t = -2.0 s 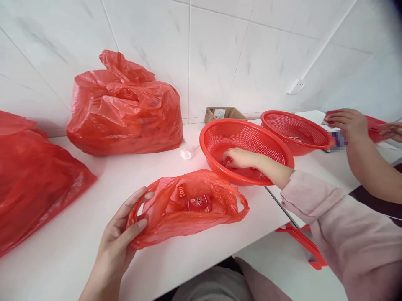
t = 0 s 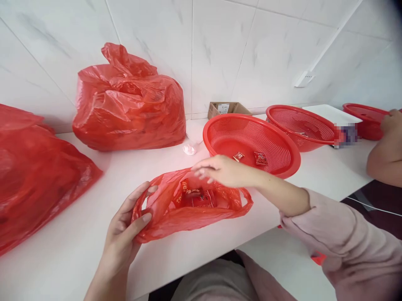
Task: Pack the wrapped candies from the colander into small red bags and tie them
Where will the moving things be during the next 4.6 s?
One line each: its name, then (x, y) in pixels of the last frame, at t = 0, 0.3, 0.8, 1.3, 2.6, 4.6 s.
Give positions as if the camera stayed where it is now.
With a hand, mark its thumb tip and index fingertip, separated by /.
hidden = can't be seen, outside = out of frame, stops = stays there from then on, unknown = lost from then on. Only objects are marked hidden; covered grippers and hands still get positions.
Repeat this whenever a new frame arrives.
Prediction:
small red plastic bag: (192, 205) (190, 202) (191, 202) (192, 203) (178, 204) (175, 210)
red wrapped candy: (239, 157) (239, 157) (234, 149) hidden hidden hidden
left hand: (153, 207)/(147, 185) (153, 209)/(147, 186) (155, 209)/(148, 185) (154, 209)/(147, 185) (155, 208)/(149, 185) (28, 68)/(50, 57)
right hand: (202, 168)/(193, 172) (234, 154)/(226, 149) (236, 151)/(227, 144) (220, 153)/(206, 147) (206, 192)/(184, 193) (302, 65)/(294, 90)

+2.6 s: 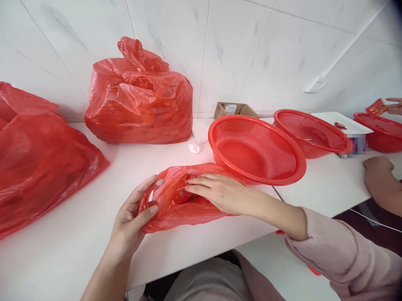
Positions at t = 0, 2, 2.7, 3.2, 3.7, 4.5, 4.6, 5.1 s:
small red plastic bag: (182, 199) (195, 214) (192, 229) (185, 210) (200, 197) (205, 206) (206, 221) (171, 247)
left hand: (161, 201)/(156, 178) (71, 55)/(91, 46) (220, 167)/(217, 155) (200, 132)/(196, 155) (174, 162)/(193, 164) (149, 146)/(179, 166) (184, 144)/(203, 159) (186, 152)/(194, 172)
right hand: (210, 190)/(188, 188) (324, 68)/(313, 92) (174, 136)/(177, 155) (215, 142)/(210, 144) (200, 154)/(186, 148) (234, 143)/(226, 157) (213, 140)/(209, 158) (189, 178)/(191, 187)

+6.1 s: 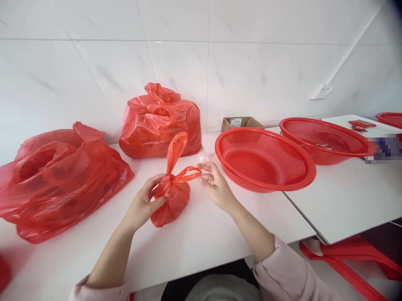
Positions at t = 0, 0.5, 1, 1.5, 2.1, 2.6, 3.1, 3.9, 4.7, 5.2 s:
small red plastic bag: (171, 199) (179, 202) (182, 194) (188, 196) (185, 195) (183, 200) (189, 198) (208, 213) (200, 201) (190, 218)
left hand: (168, 193)/(167, 175) (167, 203)/(172, 191) (163, 198)/(164, 196) (184, 200)/(179, 184) (175, 198)/(166, 176) (199, 168)/(198, 172) (175, 157)/(172, 162) (203, 175)/(189, 192) (190, 196)/(195, 195) (188, 189)/(193, 180)
right hand: (199, 179)/(199, 166) (185, 187)/(186, 192) (200, 174)/(202, 179) (192, 178)/(186, 174) (199, 179)/(195, 172) (203, 204)/(203, 207) (210, 215)/(217, 222) (193, 163)/(190, 162) (210, 188)/(203, 182) (196, 201)/(198, 195)

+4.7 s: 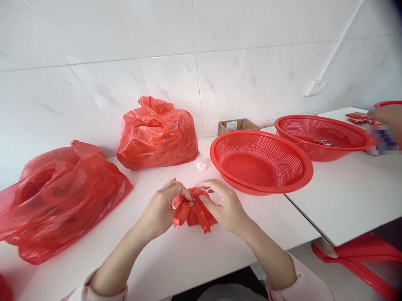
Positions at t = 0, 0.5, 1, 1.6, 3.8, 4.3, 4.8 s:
small red plastic bag: (195, 211) (184, 230) (185, 228) (182, 243) hidden hidden hidden
left hand: (184, 207)/(189, 205) (182, 199)/(186, 190) (185, 209)/(191, 206) (173, 202)/(176, 202) unknown
right hand: (204, 197)/(197, 191) (191, 211)/(193, 205) (196, 212)/(195, 213) (204, 226)/(205, 236) (192, 231)/(191, 231) (191, 229)/(190, 232) (192, 230)/(189, 234)

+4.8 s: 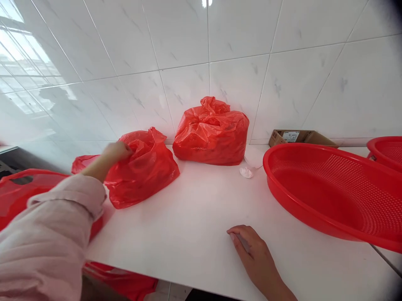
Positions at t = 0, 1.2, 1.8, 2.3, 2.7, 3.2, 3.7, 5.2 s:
small red plastic bag: (136, 149) (237, 244) (258, 230) (257, 222) (261, 275) (260, 286) (240, 255) (243, 254)
left hand: (132, 136)/(131, 139) (226, 186)/(224, 194) (213, 192)/(209, 186) (214, 199)/(212, 203) (257, 249)/(254, 227) (265, 238)/(261, 248) (228, 205)/(225, 210) (216, 224)/(216, 203)
right hand: (234, 235)/(228, 237) (240, 251)/(232, 230) (285, 219)/(279, 223) (327, 232)/(320, 226) (303, 226)/(295, 222) (274, 217)/(278, 210) (289, 217)/(290, 216) (237, 246)/(242, 232)

